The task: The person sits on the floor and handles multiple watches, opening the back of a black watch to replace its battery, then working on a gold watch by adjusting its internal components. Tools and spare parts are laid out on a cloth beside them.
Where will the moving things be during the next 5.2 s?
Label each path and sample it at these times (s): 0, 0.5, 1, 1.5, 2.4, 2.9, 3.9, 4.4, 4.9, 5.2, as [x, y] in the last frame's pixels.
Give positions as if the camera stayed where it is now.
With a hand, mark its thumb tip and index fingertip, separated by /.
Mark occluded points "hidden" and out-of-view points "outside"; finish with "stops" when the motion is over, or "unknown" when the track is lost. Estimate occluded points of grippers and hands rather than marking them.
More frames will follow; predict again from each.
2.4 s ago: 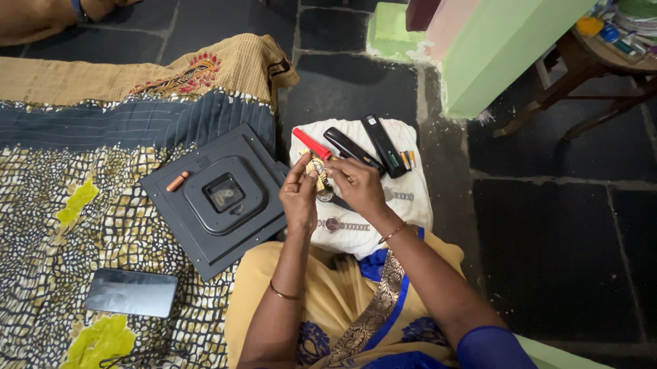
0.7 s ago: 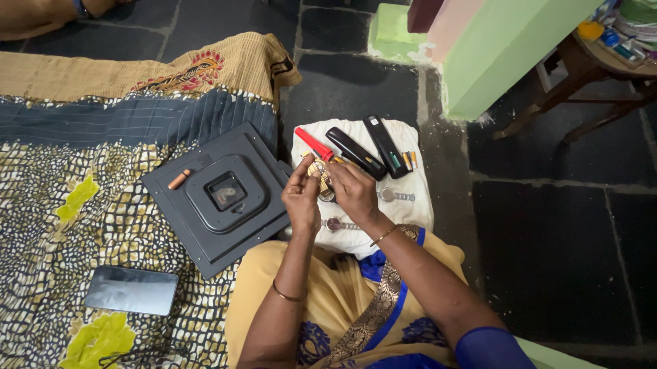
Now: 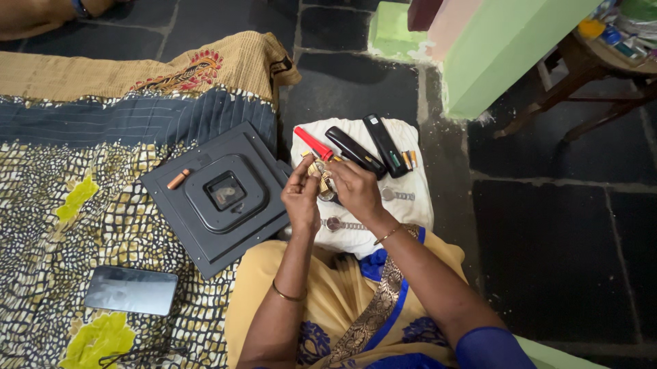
gold wristwatch: [319, 171] [319, 170] [318, 171] [332, 178] [335, 181] [336, 172] [312, 178] [310, 177] [312, 171] [313, 170]
left hand: [318, 173]/[310, 157] [318, 173]/[310, 157] [319, 173]/[311, 156] [326, 182]/[313, 163] [329, 191]/[309, 165] [308, 174]/[306, 175] [299, 176]/[306, 173] [307, 175]/[312, 172] [288, 171]/[315, 169] [301, 172]/[316, 167]
right hand: [334, 171]/[329, 162] [333, 171]/[329, 163] [333, 170]/[329, 162] [348, 163]/[338, 161] [334, 181]/[332, 175] [345, 165]/[345, 159] [340, 169]/[336, 164] [328, 174]/[327, 172] [330, 178]/[326, 168] [329, 180]/[324, 175]

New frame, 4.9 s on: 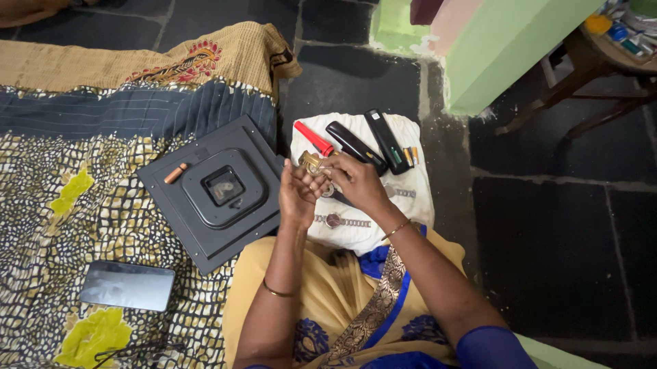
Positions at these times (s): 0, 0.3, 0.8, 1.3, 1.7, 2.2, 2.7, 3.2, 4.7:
gold wristwatch: [312, 163] [312, 162] [312, 161] [312, 161] [314, 164] [303, 176] [311, 170] [313, 168] [314, 174]
left hand: [287, 163]/[314, 161] [300, 164]/[316, 159] [303, 164]/[312, 166] [304, 163]/[311, 170] [302, 164]/[314, 163] [299, 169]/[299, 166] [291, 166]/[310, 161] [302, 167]/[310, 163] [295, 168]/[311, 164]
right hand: [330, 170]/[326, 160] [330, 173]/[324, 167] [329, 173]/[322, 168] [329, 173]/[323, 167] [333, 165]/[329, 158] [345, 186]/[345, 182] [342, 181]/[342, 176] [325, 182]/[327, 175] [330, 180]/[329, 170]

